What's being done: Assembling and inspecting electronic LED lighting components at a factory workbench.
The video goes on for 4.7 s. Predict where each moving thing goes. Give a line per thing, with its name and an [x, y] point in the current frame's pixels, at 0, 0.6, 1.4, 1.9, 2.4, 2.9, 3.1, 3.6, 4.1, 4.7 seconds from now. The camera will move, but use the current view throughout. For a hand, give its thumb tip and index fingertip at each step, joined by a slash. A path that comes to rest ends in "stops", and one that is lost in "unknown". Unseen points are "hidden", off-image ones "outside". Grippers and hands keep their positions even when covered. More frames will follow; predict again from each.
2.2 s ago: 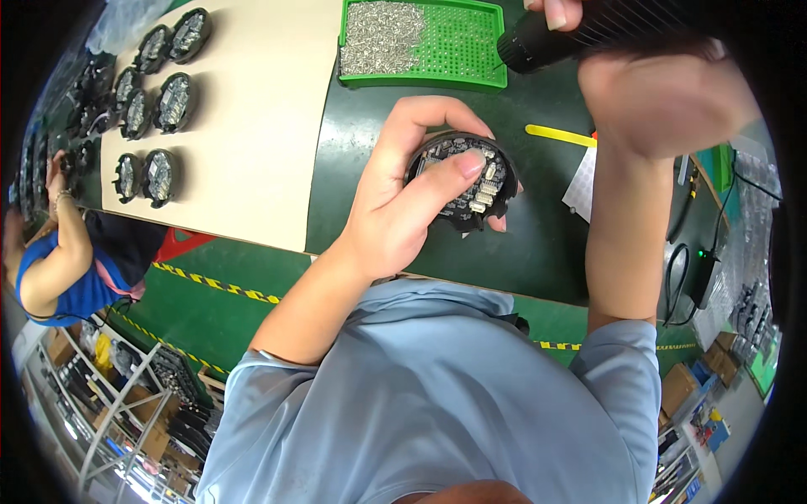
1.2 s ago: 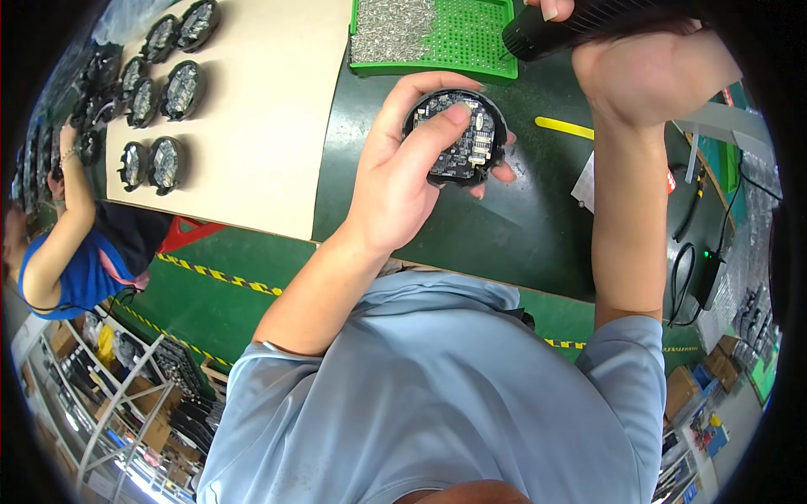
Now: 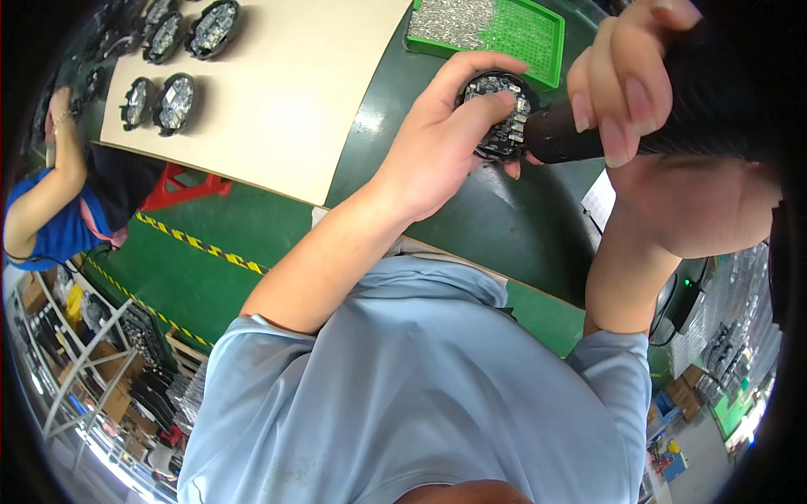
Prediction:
round black housing with circuit board: [497, 116] [502, 115] [519, 199] [509, 210] [396, 124] [413, 127] stops
black electric screwdriver: [656, 116] [669, 127] [589, 59] stops
yellow tweezers: [600, 142] [600, 142] [600, 142] [679, 140] [678, 211] [698, 261] [691, 278] [659, 294] [668, 288] [671, 282]
red and white dot sticker sheet: [601, 202] [601, 202] [601, 202] [601, 202] [628, 198] [608, 227] [588, 247] [574, 243] [575, 249] [577, 251]
left hand: [504, 97]/[518, 67] [512, 98]/[527, 74] [530, 190]/[562, 162] [535, 208]/[557, 172] [437, 125]/[447, 86] [456, 164]/[489, 115] [572, 239]/[589, 120] [561, 217]/[577, 188] [572, 222]/[589, 207] [573, 226]/[592, 207]

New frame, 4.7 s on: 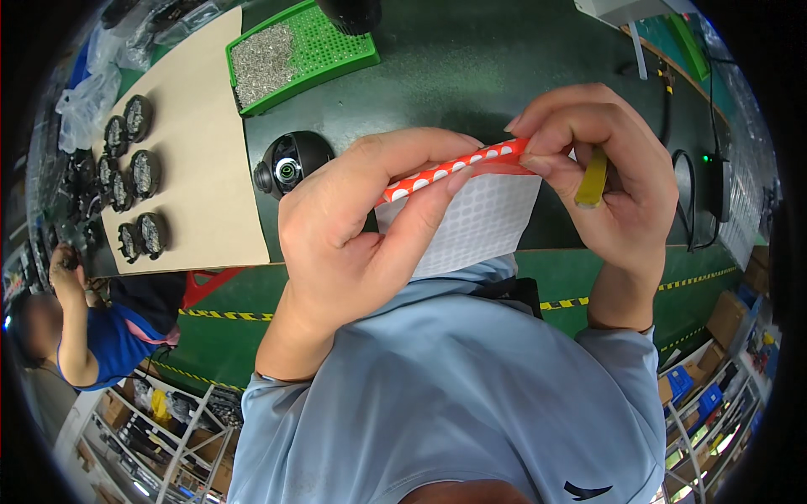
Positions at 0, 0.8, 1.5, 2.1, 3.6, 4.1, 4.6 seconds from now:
round black housing with circuit board: [294, 165] [294, 165] [294, 165] [294, 165] [294, 165] [333, 180] [375, 172]
yellow tweezers: [593, 178] [602, 175] [619, 161] [513, 75] [393, 105] [357, 133] [366, 138]
red and white dot sticker sheet: [462, 204] [470, 201] [487, 184] [488, 158] [467, 163] stops
left hand: [447, 179]/[448, 146] [449, 180]/[455, 150] [479, 143]/[476, 108] [469, 145]/[462, 122] [306, 150]/[302, 128] [286, 151]/[368, 108] [377, 145]/[410, 121]
right hand: [530, 160]/[545, 142] [532, 161]/[545, 133] [561, 138]/[576, 124] [488, 106]/[477, 93] [535, 119]/[481, 91] [462, 117]/[434, 97] [452, 117]/[431, 104]

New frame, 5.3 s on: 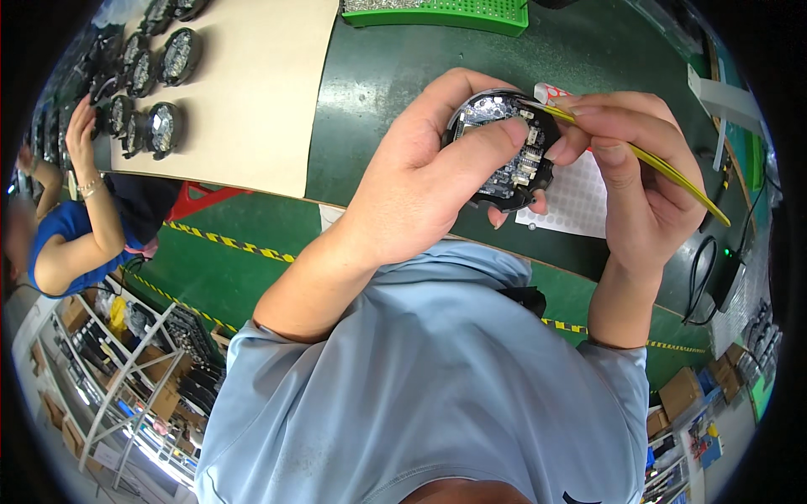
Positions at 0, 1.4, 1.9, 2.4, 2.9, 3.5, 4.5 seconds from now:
round black housing with circuit board: [502, 149] [504, 147] [507, 147] [505, 144] [507, 149] [485, 139] hidden
yellow tweezers: [634, 151] [634, 152] [634, 152] [631, 144] [632, 141] [685, 146] [657, 128]
left hand: [510, 119]/[529, 111] [522, 121]/[524, 115] [521, 123]/[533, 114] [527, 126]/[527, 113] [528, 131]/[527, 118] [492, 133]/[513, 74] unknown
right hand: [602, 135]/[586, 110] [602, 137]/[585, 109] [600, 138]/[583, 110] [607, 143]/[583, 108] [616, 139]/[588, 110] [698, 150]/[665, 100] [636, 109]/[621, 94]

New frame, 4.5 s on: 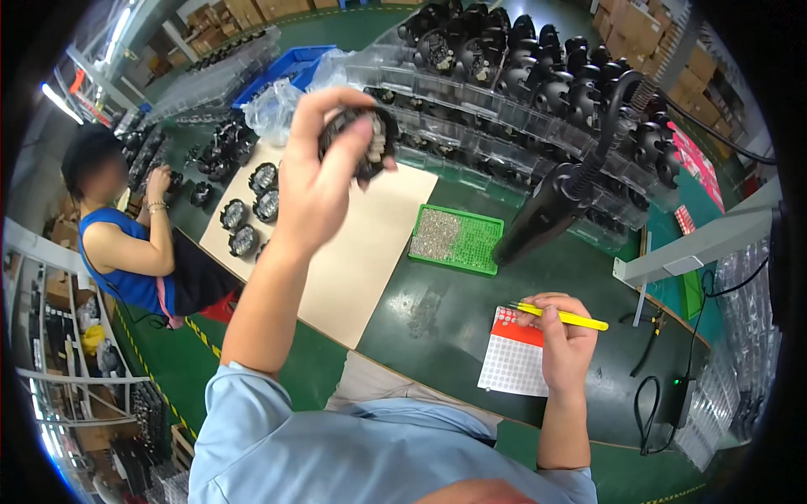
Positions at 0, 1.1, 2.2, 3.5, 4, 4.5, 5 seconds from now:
round black housing with circuit board: [306, 217] [306, 217] [413, 304] [457, 361] [460, 358] [455, 329] [452, 322]
yellow tweezers: [560, 316] [603, 319] hidden hidden hidden hidden hidden
left hand: [363, 124]/[362, 100] [347, 73]/[334, 79] [428, 332]/[424, 296] [455, 370]/[477, 353] [468, 354]/[481, 347] [462, 313]/[479, 311] [454, 304]/[477, 304]
right hand: [547, 309]/[540, 303] [598, 307]/[583, 307] [455, 317]/[457, 281] [487, 346]/[482, 335] [485, 340]/[482, 328] [466, 333]/[466, 289] [462, 321]/[469, 289]

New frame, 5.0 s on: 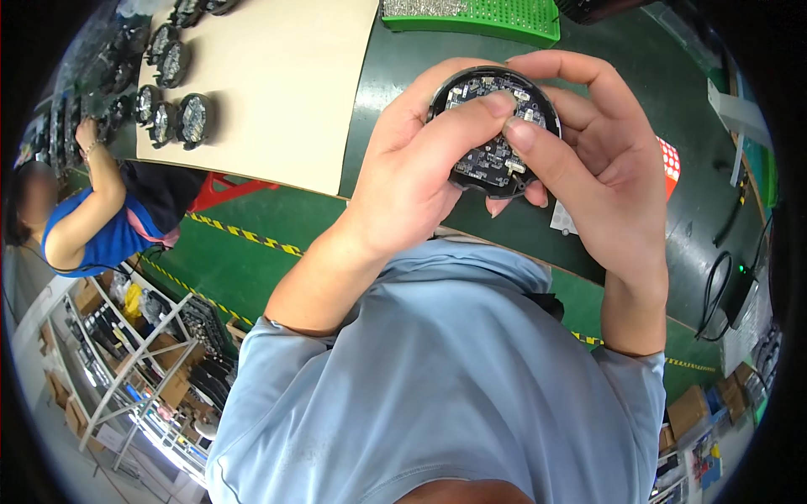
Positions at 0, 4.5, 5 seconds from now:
round black housing with circuit board: [494, 131] [491, 80] [490, 80]
left hand: [492, 93]/[534, 93] [496, 59]/[525, 46] [494, 58]/[525, 45]

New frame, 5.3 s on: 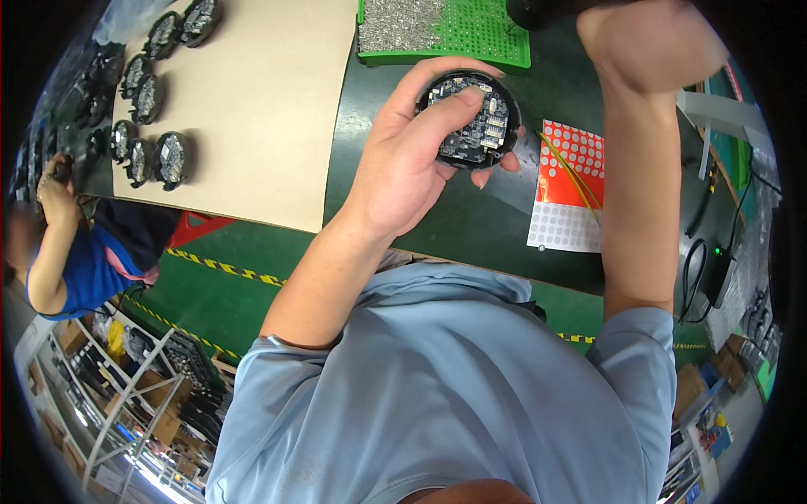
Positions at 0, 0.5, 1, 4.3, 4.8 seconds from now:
black electric screwdriver: hidden [590, 34] [541, 24] hidden hidden
left hand: [468, 90]/[493, 71] [478, 96]/[499, 74] [483, 99]/[504, 85] [454, 86]/[474, 61] [454, 84]/[472, 70]

